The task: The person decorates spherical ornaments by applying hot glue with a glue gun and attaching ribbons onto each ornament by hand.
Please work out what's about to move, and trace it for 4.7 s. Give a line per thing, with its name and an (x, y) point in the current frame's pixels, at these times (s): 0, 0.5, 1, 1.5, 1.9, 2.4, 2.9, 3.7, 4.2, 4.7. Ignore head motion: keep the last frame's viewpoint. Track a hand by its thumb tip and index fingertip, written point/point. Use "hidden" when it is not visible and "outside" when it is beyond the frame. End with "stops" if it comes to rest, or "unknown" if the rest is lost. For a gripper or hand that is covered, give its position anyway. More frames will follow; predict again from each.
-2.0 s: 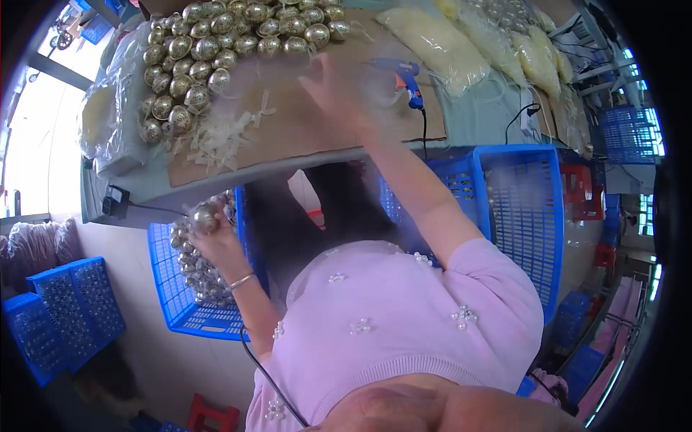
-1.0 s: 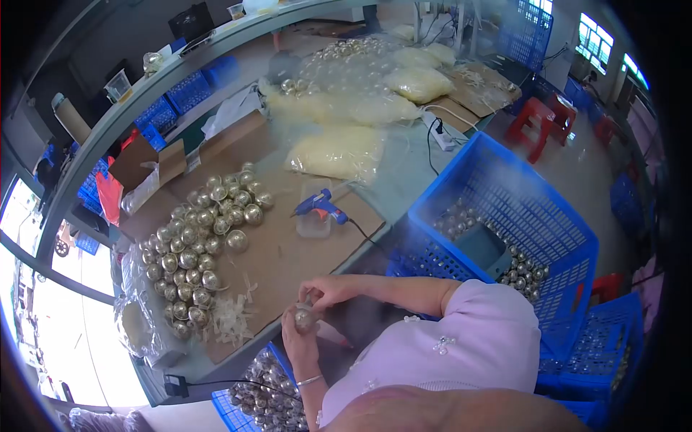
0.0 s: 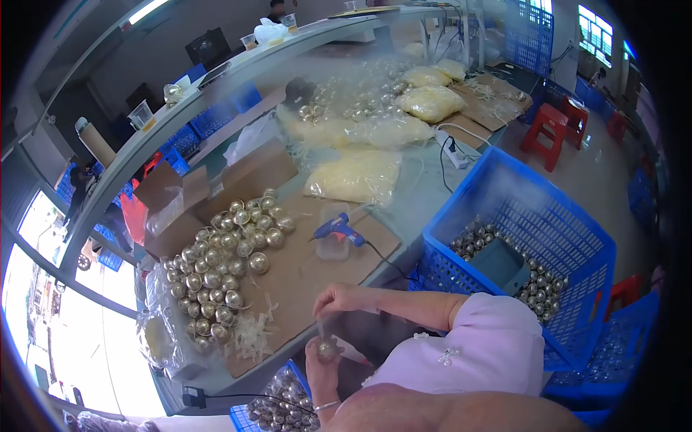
gold ball ornament: (328, 350) (314, 346) (311, 339) (314, 336) (309, 336) (316, 335) (312, 335) (293, 349) (288, 360) (289, 356)
blue hot glue gun: (337, 228) (337, 228) (337, 228) (337, 228) (337, 228) (337, 228) (337, 228) (338, 227) (333, 224) (333, 250)
left hand: (313, 343)/(322, 338) (304, 348)/(305, 338) (308, 339)/(309, 329) (310, 338)/(306, 328) (302, 339)/(298, 333) (308, 334)/(305, 319) (311, 332)/(289, 318) (287, 344)/(260, 336) (279, 354)/(252, 350) (279, 349)/(252, 343)
right hand: (321, 316)/(317, 317) (309, 317)/(308, 318) (302, 315)/(300, 312) (305, 316)/(306, 311) (303, 313)/(305, 308) (309, 330)/(310, 325) (311, 329)/(312, 322) (352, 238)/(360, 231) (348, 240)/(350, 240) (336, 273)/(333, 266)

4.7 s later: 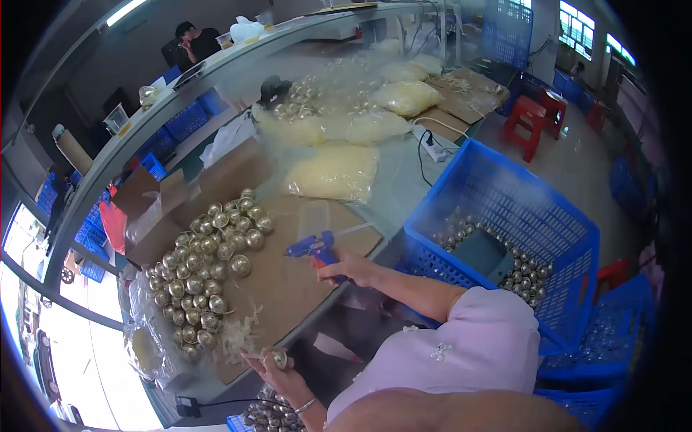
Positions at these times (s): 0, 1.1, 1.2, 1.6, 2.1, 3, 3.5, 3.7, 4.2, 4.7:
gold ball ornament: (278, 359) (276, 326) (276, 324) (262, 331) (270, 351) (263, 357) (287, 336) (292, 336) (301, 348) (265, 410)
blue hot glue gun: (315, 248) (304, 299) (304, 300) (318, 249) (313, 232) stops
sheer cream ribbon bow: hidden hidden hidden hidden hidden (268, 319) (292, 332) (292, 332) (299, 343) hidden
left hand: (268, 352)/(240, 348) (245, 327)/(244, 315) (245, 326)/(243, 311) (232, 334)/(229, 321) (239, 356)/(238, 344) (236, 362)/(233, 347) (267, 336)/(257, 319) (276, 331)/(260, 321) (286, 343)/(284, 331) (273, 398)/(264, 414)
right hand: (319, 272)/(315, 265) (308, 317)/(302, 308) (309, 312)/(308, 306) (328, 265)/(323, 257) (323, 236)/(329, 226) (275, 311)/(276, 311) (293, 325)/(296, 323) (291, 324)/(294, 322) (300, 336)/(303, 335) (307, 334)/(308, 332)

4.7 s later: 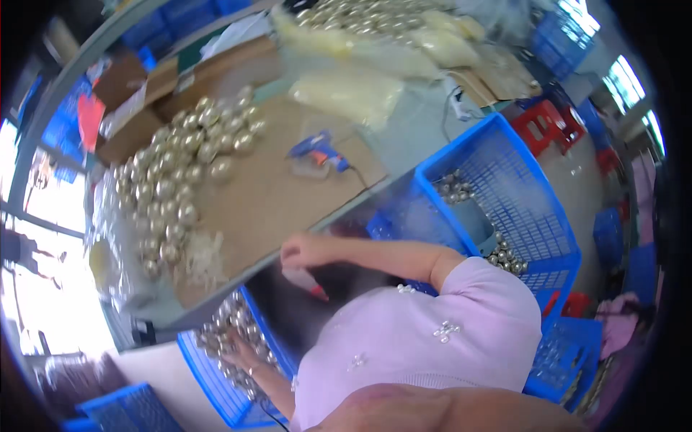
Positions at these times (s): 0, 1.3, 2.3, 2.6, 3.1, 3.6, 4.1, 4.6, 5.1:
gold ball ornament: (222, 170) (290, 284) (286, 282) (286, 283) (285, 279) (289, 273) (277, 272) (271, 279) (276, 277)
blue hot glue gun: (318, 148) (318, 148) (318, 148) (318, 148) (318, 148) (318, 148) (317, 147) (330, 126) (445, 26)
left hand: (235, 330)/(222, 347) (277, 277)/(284, 268) (276, 278)/(278, 269) (275, 280)/(275, 273) (272, 278)/(253, 259) (274, 261)/(252, 250) (277, 264)/(248, 249) (268, 268)/(241, 257) (277, 274)/(244, 258)
right hand: (286, 265)/(287, 263) (279, 249)/(281, 256) (274, 251)/(275, 251) (276, 250)/(277, 250) (280, 273)/(279, 271) (288, 268)/(286, 264) (338, 155)/(348, 151) (341, 162)/(341, 150) (425, 22)/(419, 20)

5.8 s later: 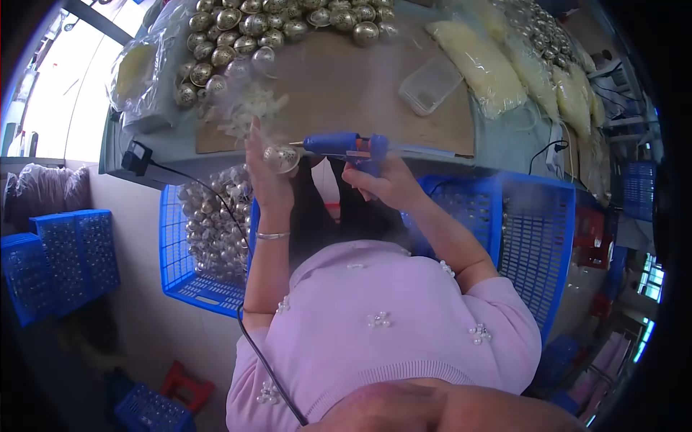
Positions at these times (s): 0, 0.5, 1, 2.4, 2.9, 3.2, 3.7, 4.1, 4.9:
gold ball ornament: (282, 160) (286, 155) (287, 156) (269, 186) (269, 186) (272, 178) (274, 184) (280, 164) (310, 168)
blue hot glue gun: (348, 147) (338, 148) (361, 128) (436, 80) stops
sheer cream ribbon bow: hidden hidden hidden (316, 92) (310, 90) (317, 92) (322, 101) (334, 162) (313, 157)
left hand: (251, 133)/(256, 118) (253, 137)/(263, 117) (251, 141)/(263, 123) (238, 173)/(249, 154) (238, 173)/(248, 155) (242, 166)/(252, 146) (243, 172)/(254, 152) (249, 155)/(252, 133) (294, 152)/(284, 128)
right hand: (346, 174)/(344, 166) (336, 169)/(335, 161) (366, 152)/(365, 148) (342, 77)/(344, 73) (311, 71)/(311, 72) (325, 79)/(326, 81) (324, 107)/(323, 106) (334, 147)/(331, 135) (319, 155)/(321, 145)

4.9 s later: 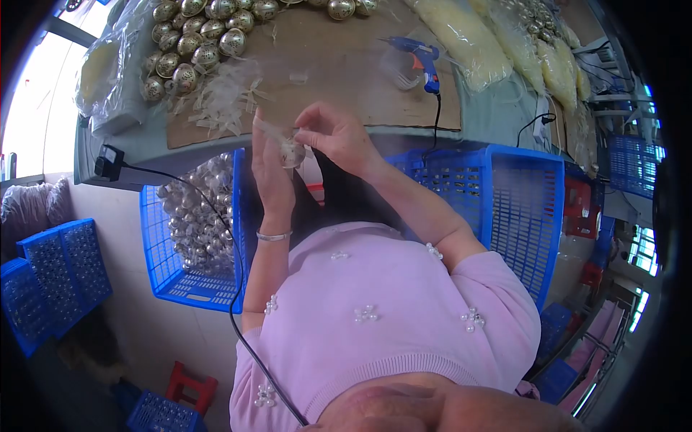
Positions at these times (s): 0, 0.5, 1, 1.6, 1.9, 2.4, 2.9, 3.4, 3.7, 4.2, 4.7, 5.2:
gold ball ornament: (289, 152) (282, 162) (206, 198) hidden hidden hidden hidden hidden hidden hidden hidden hidden
gold ball ornament: (232, 42) (232, 42) (232, 42) (232, 41) (239, 29) (278, 134) (297, 159) (307, 168) (301, 163) (313, 161) (284, 158) (271, 156)
blue hot glue gun: (419, 53) (419, 53) (419, 53) (419, 53) (419, 53) (419, 53) (419, 53) (419, 53) (419, 53) (419, 53) (418, 52) (375, 113)
sheer cream ribbon bow: (291, 140) (279, 151) hidden hidden hidden hidden hidden hidden hidden hidden hidden hidden
left hand: (271, 137)/(258, 112) (265, 148)/(258, 124) (197, 205)/(204, 195) (243, 169)/(249, 157) (235, 146)/(240, 133) (264, 127)/(274, 117) (286, 153)/(289, 140) (297, 165)/(296, 156) (292, 158)/(287, 133) (310, 150)/(278, 124) (297, 146)/(252, 119) (234, 139)/(236, 121)
right hand: (298, 138)/(299, 127) (284, 141)/(294, 131) (313, 65)/(315, 64) (227, 43)/(247, 33) (225, 47)/(244, 35) (312, 125)/(304, 123) (323, 104)/(322, 105) (322, 129)/(323, 128) (316, 150)/(317, 146) (320, 156)/(321, 150) (425, 74)/(437, 78) (370, 142)/(364, 132)

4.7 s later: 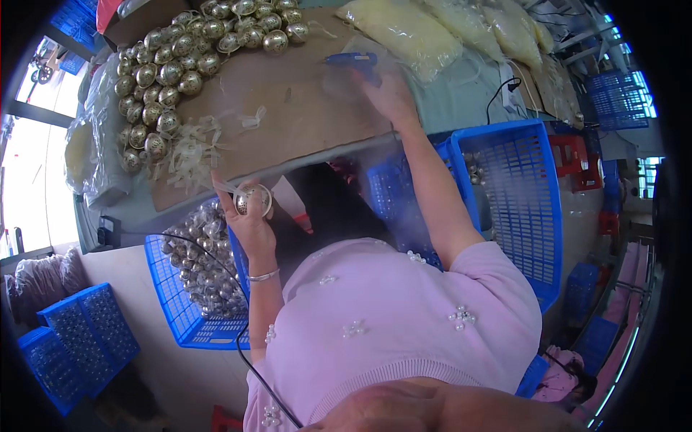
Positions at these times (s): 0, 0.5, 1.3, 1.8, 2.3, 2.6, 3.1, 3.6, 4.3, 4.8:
gold ball ornament: (252, 201) (235, 204) (237, 195) (242, 188) (227, 199) (226, 202) (210, 192) (256, 193) (222, 229) hidden
blue hot glue gun: (356, 63) (315, 140) (289, 175) (293, 168) (358, 61) stops
sheer cream ribbon bow: (252, 119) (252, 119) (252, 119) (252, 119) (252, 119) (252, 119) (263, 172) (261, 183) (220, 220) hidden
left hand: (256, 190)/(214, 174) (202, 196)/(204, 177) (204, 190)/(206, 172) (210, 183)/(206, 164) (193, 203)/(194, 183) (194, 206)/(194, 186) (185, 192)/(181, 171) (237, 181)/(222, 159) (206, 229)/(205, 211) (200, 243)/(201, 230)
right hand: (368, 83)/(382, 83) (313, 171)/(309, 162) (291, 197)/(289, 177) (297, 192)/(292, 175) (365, 77)/(369, 73) (282, 103)/(277, 93) (274, 162)/(270, 159) (274, 182)/(275, 177) (247, 169)/(250, 165) (190, 95)/(192, 71)

